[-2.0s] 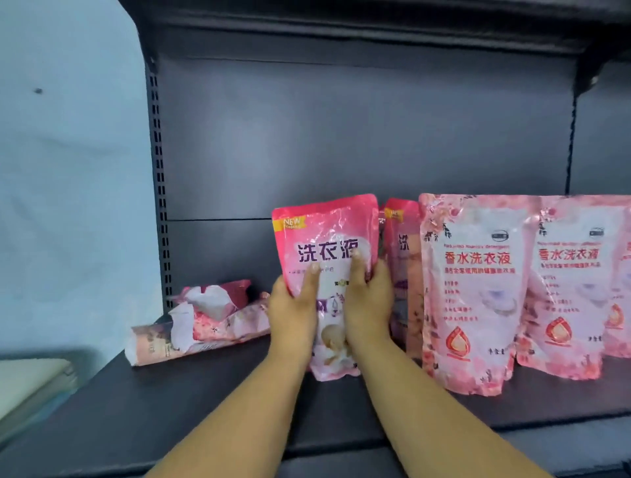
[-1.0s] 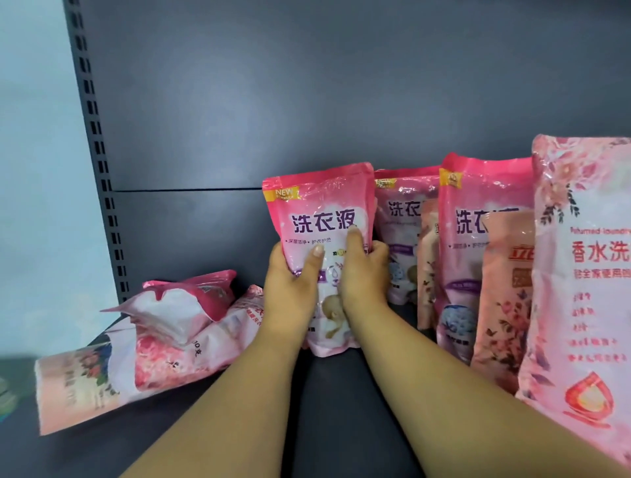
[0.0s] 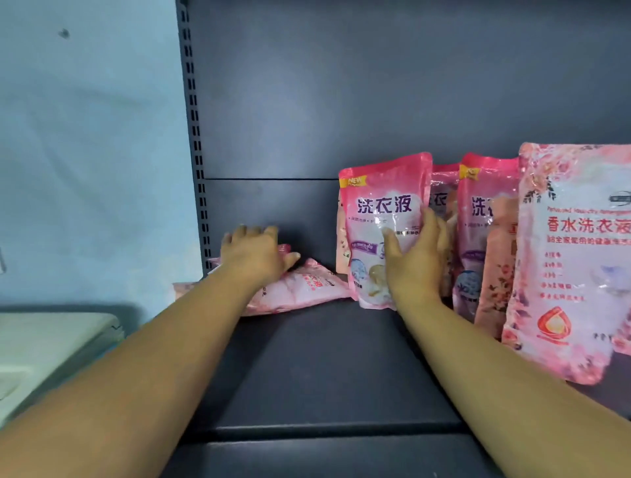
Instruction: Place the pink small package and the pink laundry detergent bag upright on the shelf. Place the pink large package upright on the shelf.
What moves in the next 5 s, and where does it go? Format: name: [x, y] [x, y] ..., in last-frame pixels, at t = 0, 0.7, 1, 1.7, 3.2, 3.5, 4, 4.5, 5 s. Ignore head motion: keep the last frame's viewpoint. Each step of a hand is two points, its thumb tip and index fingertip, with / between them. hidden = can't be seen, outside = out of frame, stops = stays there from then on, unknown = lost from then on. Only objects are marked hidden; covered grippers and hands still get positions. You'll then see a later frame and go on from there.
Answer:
hot pink detergent pouch: [386, 232] [345, 218] stops
hot pink detergent pouch: [276, 252] [265, 271] [266, 266] [325, 217] [396, 244] [398, 239] [413, 233] [356, 183] [356, 183]
pale pink floral detergent pouch: [291, 291] [291, 291] [291, 291] [291, 291] [291, 291] [291, 291] [288, 291] [272, 363] [282, 257]
left hand: [297, 246]/[274, 230] [248, 230]/[244, 273] [240, 220]/[249, 251] [308, 210]/[311, 189] [390, 219]/[376, 229] [405, 217]/[385, 223] [291, 287]/[269, 284] [276, 322]/[248, 342] [280, 232]/[283, 241]
right hand: [387, 228]/[420, 204] [257, 236]/[263, 260] [269, 249]/[261, 250] [325, 180]/[332, 166] [424, 212]/[413, 239] [427, 216]/[418, 232] [403, 241]/[440, 197] [284, 297]/[305, 317] [302, 189]/[294, 191]

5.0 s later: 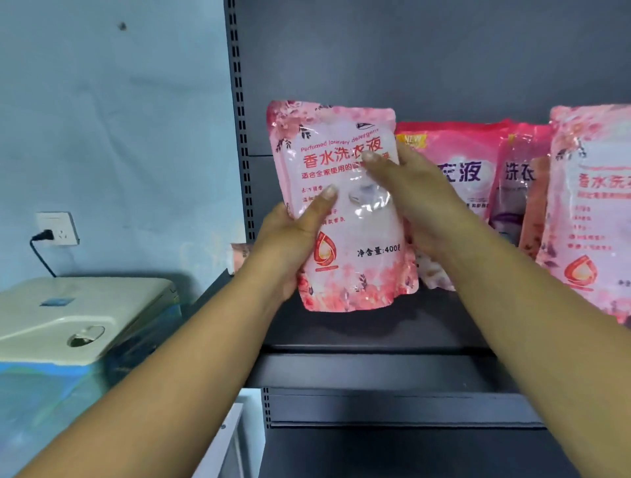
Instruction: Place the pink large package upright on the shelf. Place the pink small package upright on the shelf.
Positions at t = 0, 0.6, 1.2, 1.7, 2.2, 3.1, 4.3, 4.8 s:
pale pink floral detergent pouch: [343, 207] [467, 210] [447, 204] [444, 144] stops
small peach floral pouch: [240, 256] [240, 256] [240, 256] [296, 256] [312, 308] [484, 237] [453, 238] [453, 238]
left hand: [339, 188]/[338, 200] [450, 202]/[435, 198] [446, 206]/[426, 204] [313, 268]/[296, 255] [317, 277]/[300, 296] [462, 230]/[440, 234] outside outside
right hand: [359, 150]/[351, 153] [481, 184]/[457, 205] [460, 194]/[468, 204] [446, 268]/[480, 220] [327, 269]/[342, 305] [477, 231]/[470, 237] outside outside

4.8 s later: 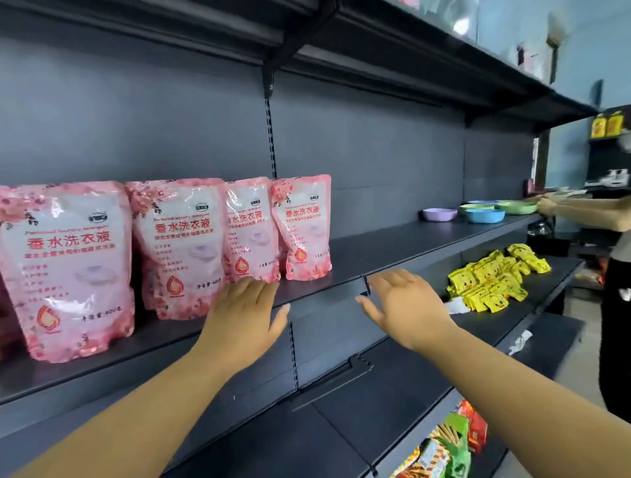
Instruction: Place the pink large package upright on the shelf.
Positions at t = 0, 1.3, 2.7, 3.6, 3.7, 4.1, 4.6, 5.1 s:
pale pink floral detergent pouch: [304, 227] [304, 229] [252, 240] [65, 325] outside hidden hidden outside
pale pink floral detergent pouch: hidden hidden [305, 222] [265, 231] [205, 253] outside outside outside
left hand: [282, 304]/[265, 299] [316, 223]/[305, 228] [266, 240]/[267, 252] [83, 346]/[90, 378] unknown
right hand: [355, 292]/[371, 283] [322, 235]/[316, 237] [304, 229]/[299, 232] [276, 238]/[250, 264] [216, 264]/[192, 303] outside outside outside

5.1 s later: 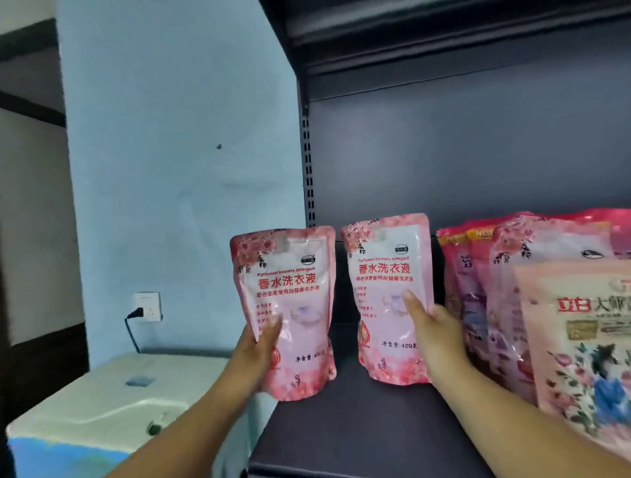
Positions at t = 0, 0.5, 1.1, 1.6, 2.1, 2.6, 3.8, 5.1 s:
pale pink floral detergent pouch: [287, 310] [329, 279] [336, 279] stops
pale pink floral detergent pouch: [391, 298] [399, 282] [406, 281] [403, 274] stops
left hand: [277, 307]/[287, 304] [329, 278]/[333, 279] [334, 279]/[340, 284] [306, 316]/[306, 306] outside unknown
right hand: [405, 287]/[401, 306] [416, 269]/[409, 283] [424, 272]/[428, 288] [378, 325]/[394, 313] outside unknown

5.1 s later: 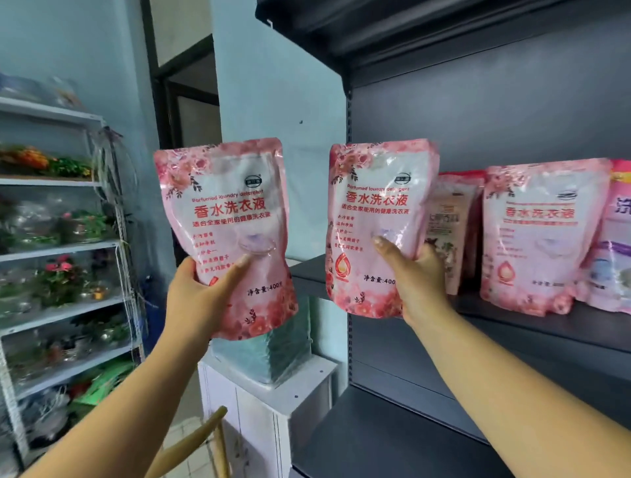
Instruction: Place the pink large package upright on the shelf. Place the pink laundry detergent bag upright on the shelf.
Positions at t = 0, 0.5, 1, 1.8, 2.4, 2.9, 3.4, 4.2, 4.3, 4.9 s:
pale pink floral detergent pouch: [232, 237] [285, 222] [333, 216] [347, 218] stops
pale pink floral detergent pouch: [379, 227] [354, 225] [374, 218] [380, 217] stops
left hand: [250, 256]/[233, 251] [297, 231]/[281, 230] [343, 224]/[332, 226] [332, 250]/[336, 230] outside/[618, 336] outside outside outside outside outside
right hand: [372, 237]/[383, 237] [352, 228]/[363, 231] [374, 222]/[391, 223] [364, 251]/[370, 241] outside outside outside outside outside outside

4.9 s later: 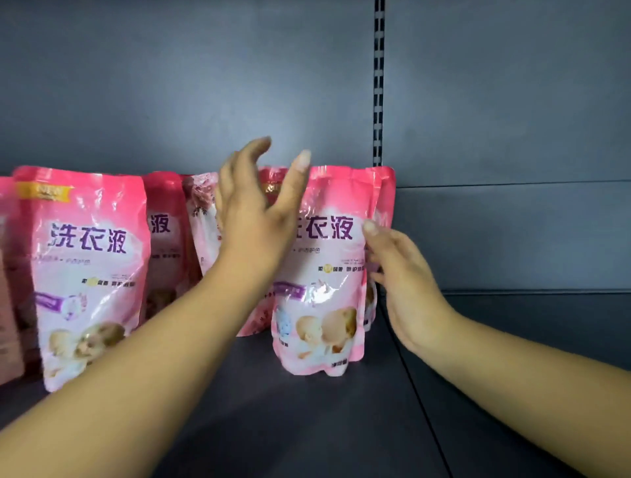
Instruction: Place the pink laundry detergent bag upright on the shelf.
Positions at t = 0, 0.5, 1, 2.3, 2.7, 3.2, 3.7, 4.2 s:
hot pink detergent pouch: [320, 268] [350, 267] [343, 260] [330, 275] stops
pale pink floral detergent pouch: [207, 232] [207, 232] [216, 258] outside hidden hidden outside outside
left hand: [299, 147]/[266, 134] [338, 250]/[317, 241] [253, 242]/[217, 246] outside/[56, 284] outside unknown
right hand: [361, 215]/[352, 232] [379, 241]/[366, 259] [380, 230]/[390, 231] [106, 286]/[102, 304] outside outside outside outside

